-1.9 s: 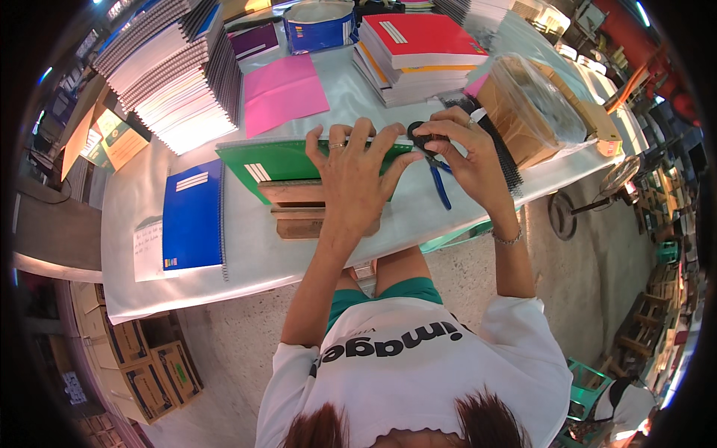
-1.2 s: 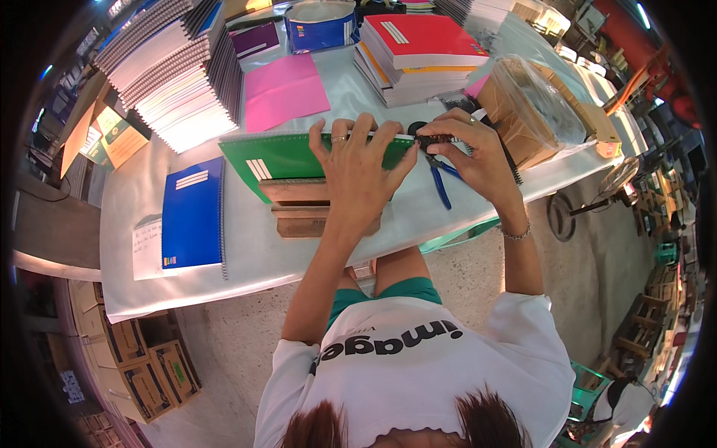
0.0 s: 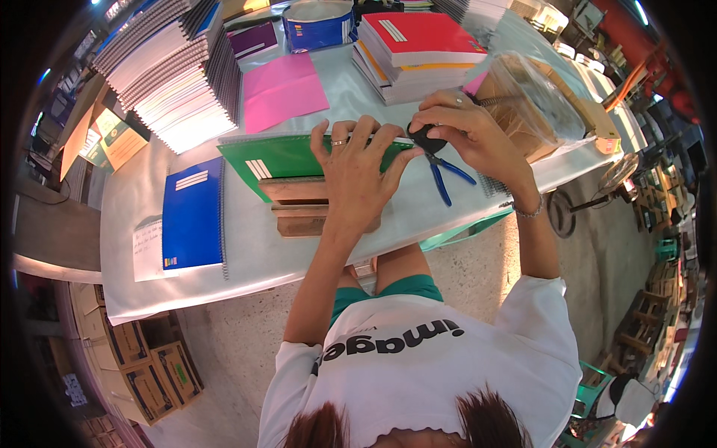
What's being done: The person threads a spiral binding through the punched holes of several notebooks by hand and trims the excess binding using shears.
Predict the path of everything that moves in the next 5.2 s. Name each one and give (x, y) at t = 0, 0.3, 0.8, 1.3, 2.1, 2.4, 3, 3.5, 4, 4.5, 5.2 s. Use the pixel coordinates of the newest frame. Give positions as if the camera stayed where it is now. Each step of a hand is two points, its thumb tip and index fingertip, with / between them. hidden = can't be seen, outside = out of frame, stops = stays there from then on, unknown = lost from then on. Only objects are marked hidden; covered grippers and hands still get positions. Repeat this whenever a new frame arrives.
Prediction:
green notebook: (308, 160) (309, 160) (310, 159) (311, 160) (308, 186) (312, 195) (307, 179) (311, 154) stops
black spiral binding coil: (482, 103) (459, 146) (458, 147) (481, 113) (440, 191) (449, 203) (417, 187) (432, 142) (447, 136) (448, 138) (420, 133)
left hand: (418, 153)/(395, 136) (417, 151)/(397, 135) (406, 145)/(394, 137) (411, 148)/(396, 136) (403, 195)/(396, 183) (390, 221)/(394, 206) (402, 194)/(397, 186) (410, 148)/(397, 135) (413, 142)/(397, 126) (401, 142)/(398, 126) (403, 142)/(400, 118)
right hand: (431, 136)/(419, 126) (431, 151)/(422, 135) (424, 147)/(420, 131) (424, 143)/(417, 128) (429, 195)/(418, 181) (428, 221)/(412, 212) (437, 195)/(418, 186) (425, 152)/(417, 136) (423, 141)/(416, 125) stops

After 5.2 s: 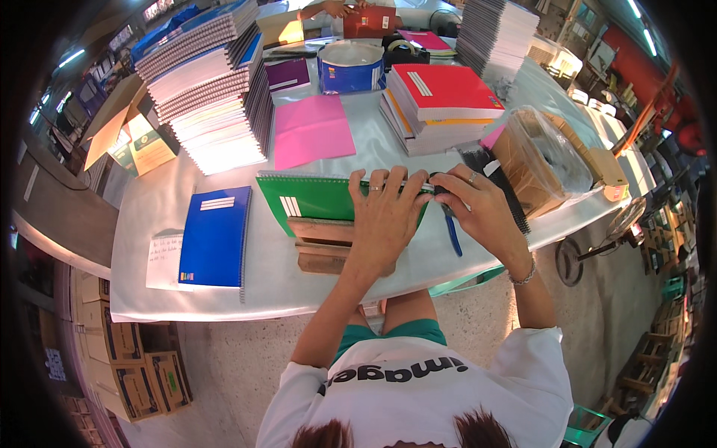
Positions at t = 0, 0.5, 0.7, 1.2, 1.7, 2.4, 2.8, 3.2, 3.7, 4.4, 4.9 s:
green notebook: (338, 200) (338, 201) (340, 201) (338, 202) (338, 203) (331, 214) (331, 219) (332, 218) (330, 207) (339, 199) (338, 203)
black spiral binding coil: (439, 189) (457, 190) (460, 188) (457, 189) (466, 249) (452, 226) (437, 232) (436, 235) (436, 225) (452, 189) (450, 189)
left hand: (423, 196)/(422, 174) (424, 195)/(421, 172) (425, 196)/(421, 173) (423, 196)/(420, 180) (422, 200)/(419, 177) (401, 230)/(413, 230) (400, 237)/(415, 240) (400, 238)/(412, 242) (410, 228)/(413, 214) (427, 191)/(417, 178) (420, 191)/(417, 174)
right hand: (440, 199)/(434, 177) (439, 194)/(434, 180) (441, 193)/(435, 178) (441, 192)/(434, 179) (439, 197)/(434, 181) (438, 233)/(433, 214) (435, 240)/(432, 224) (432, 242)/(428, 226) (436, 228)/(431, 218) (436, 195)/(432, 181) (430, 191)/(432, 181)

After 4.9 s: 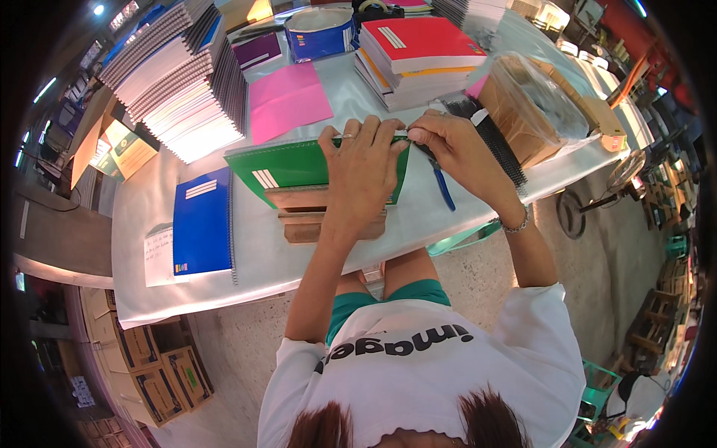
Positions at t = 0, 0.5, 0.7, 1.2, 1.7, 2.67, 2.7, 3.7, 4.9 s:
green notebook: (313, 167) (314, 168) (312, 170) (313, 169) (312, 169) (312, 173) (312, 174) (313, 169) (352, 166)
black spiral binding coil: (431, 139) (426, 134) (425, 130) (424, 132) (420, 129) (422, 136) (425, 137) (426, 135) (442, 156)
black rounded pad: (427, 135) (427, 135) (427, 135) (427, 135) hidden hidden hidden hidden (402, 148)
left hand: (399, 144)/(394, 126) (398, 143)/(394, 114) (394, 145)/(389, 113) (395, 145)/(389, 113) (393, 144)/(387, 113) (398, 149)/(389, 118) (398, 149)/(389, 118) (402, 149)/(388, 113) (389, 164)/(356, 148)
right hand: (409, 142)/(411, 132) (400, 134)/(405, 131) (401, 138)/(406, 132) (403, 132)/(407, 128) (395, 139)/(400, 129) (403, 140)/(404, 133) (403, 140)/(405, 134) (400, 134)/(401, 133) (381, 149)/(391, 138)

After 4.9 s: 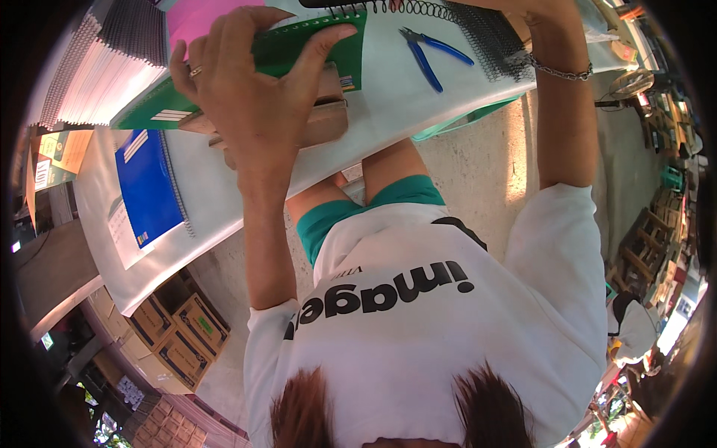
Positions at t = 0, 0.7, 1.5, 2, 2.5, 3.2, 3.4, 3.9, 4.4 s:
green notebook: (274, 54) (271, 54) (269, 50) (269, 45) (254, 52) (252, 51) (248, 52) (247, 55) (248, 58)
black spiral binding coil: (414, 7) (416, 10) (417, 13) (403, 4) outside (323, 14) outside (368, 4) (306, 20)
black rounded pad: (336, 2) hidden hidden outside outside (311, 7) outside outside (283, 9)
left hand: (333, 38)/(277, 27) (335, 38)/(281, 35) (326, 36)/(274, 25) (345, 26)/outside (316, 26)/outside (317, 30)/outside (318, 28)/outside (322, 28)/outside (317, 32)/outside
right hand: (273, 3)/outside (261, 26)/(353, 6) outside outside outside outside outside outside (280, 0)/outside

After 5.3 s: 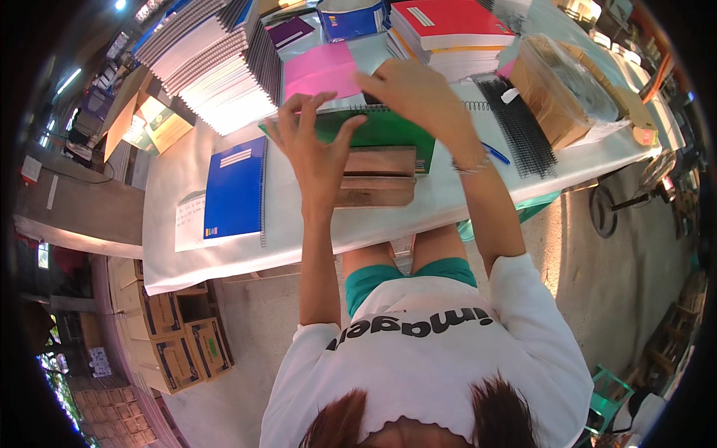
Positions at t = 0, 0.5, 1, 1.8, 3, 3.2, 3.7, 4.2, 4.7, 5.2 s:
green notebook: (364, 130) (359, 134) (359, 136) (351, 137) (339, 140) (339, 144) (357, 143) (353, 137) (368, 131) (360, 138)
black spiral binding coil: (387, 109) (369, 114) (368, 117) (361, 114) (416, 118) (395, 113) (400, 119) (392, 113) (378, 112) (391, 119)
black rounded pad: (373, 96) (352, 105) (344, 107) (332, 98) hidden hidden hidden hidden hidden hidden
left hand: (361, 122)/(329, 94) (349, 124)/(310, 113) (350, 127)/(310, 114) (333, 128)/(300, 120) (328, 131)/(301, 119) (326, 131)/(301, 119) (296, 129)/(274, 111) stops
right hand: (373, 89)/(353, 80) (367, 99)/(340, 83) (349, 107)/(329, 97) (336, 106)/(329, 99) (318, 114)/(313, 104) (322, 119)/(315, 105) (295, 111)/(314, 110) (287, 115)/(303, 113) (295, 117)/(294, 108) (291, 126)/(291, 115)

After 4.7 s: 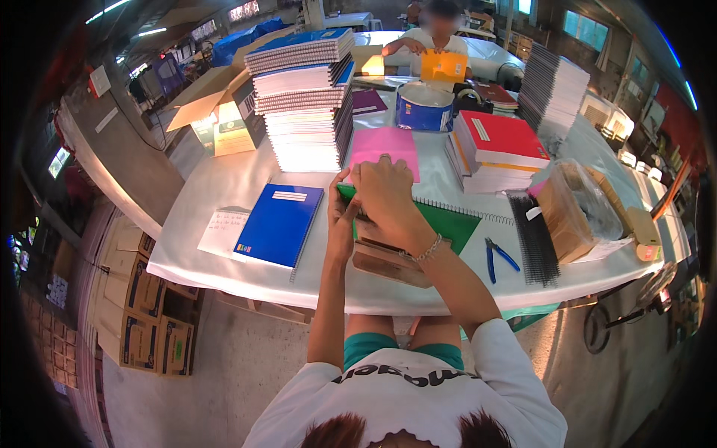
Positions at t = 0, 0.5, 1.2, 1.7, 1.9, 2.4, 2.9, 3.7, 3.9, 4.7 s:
green notebook: (418, 217) (409, 221) (401, 216) (419, 225) (414, 225) (417, 226) (419, 226) (420, 224) (416, 228) (262, 168)
black spiral binding coil: (431, 204) (439, 213) (448, 206) (427, 204) (422, 206) (423, 207) (423, 210) (420, 204) (421, 211) (208, 149)
blue-handled cutters: (495, 254) (495, 254) (495, 254) (495, 254) (487, 251) (398, 253) (368, 253) (369, 264) (430, 252) (464, 255)
wooden slotted stand: (394, 254) (394, 254) (395, 252) (413, 263) stops
left hand: (360, 194)/(347, 168) (359, 198)/(345, 170) (360, 196)/(352, 174) (370, 227)/(361, 215) (364, 226)/(358, 216) (368, 226)/(362, 220) (370, 232)/(365, 218) (367, 238)/(366, 220) (375, 234)/(372, 221) (194, 175)/(195, 167)
right hand: (366, 185)/(367, 177) (359, 190)/(361, 182) (380, 175)/(377, 168) (488, 218)/(505, 197) (488, 266)/(507, 246) (408, 284)/(423, 242) (377, 288)/(390, 244) (398, 288)/(391, 260) (458, 265)/(473, 239) (484, 266)/(489, 251)

